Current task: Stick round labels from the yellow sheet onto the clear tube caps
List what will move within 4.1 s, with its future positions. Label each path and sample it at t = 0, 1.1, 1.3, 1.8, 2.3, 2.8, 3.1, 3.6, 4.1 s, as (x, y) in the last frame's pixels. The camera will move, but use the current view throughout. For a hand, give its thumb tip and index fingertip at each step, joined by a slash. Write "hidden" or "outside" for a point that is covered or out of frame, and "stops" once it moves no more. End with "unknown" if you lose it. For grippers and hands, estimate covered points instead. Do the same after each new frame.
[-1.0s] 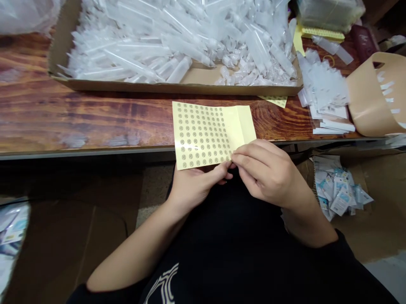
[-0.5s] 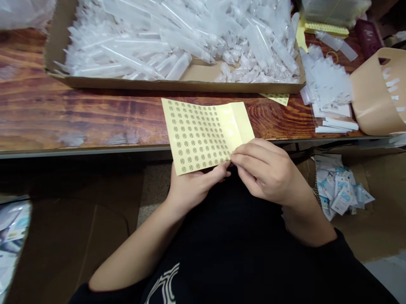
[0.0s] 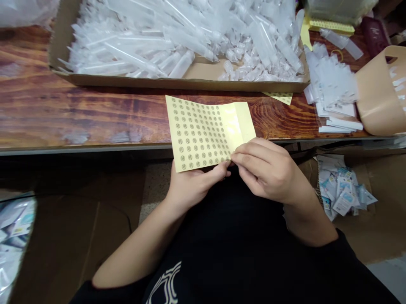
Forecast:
yellow sheet of round labels: (211, 133) (211, 130) (210, 129) (211, 131) (210, 129) (210, 129) (211, 130) (220, 135) (256, 125)
small round label: hidden hidden hidden hidden hidden (226, 157) (231, 153) (231, 134) hidden
left hand: (230, 163)/(226, 164) (230, 162)/(224, 162) (228, 161)/(223, 162) (229, 161)/(223, 164) (228, 161)/(223, 163) (228, 161)/(223, 164) (225, 161)/(223, 162) (212, 151)/(202, 163) (139, 61)/(153, 50)
right hand: (240, 163)/(233, 171) (234, 161)/(232, 171) (235, 160)/(232, 170) (232, 163)/(230, 171) (233, 162)/(229, 171) (233, 159)/(229, 169) (238, 153)/(231, 159) (243, 143)/(239, 150) (265, 140)/(258, 146)

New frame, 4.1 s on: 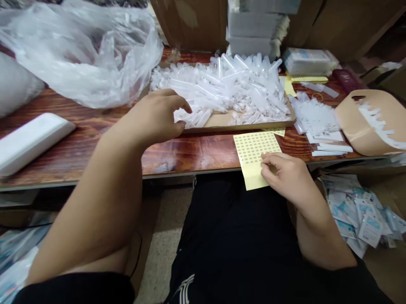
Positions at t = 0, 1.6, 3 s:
left hand: (181, 122)/(188, 113) (199, 113)/(193, 106) (225, 164)/(234, 159)
right hand: (266, 165)/(261, 170) (260, 160)/(253, 163) (241, 199)/(230, 196)

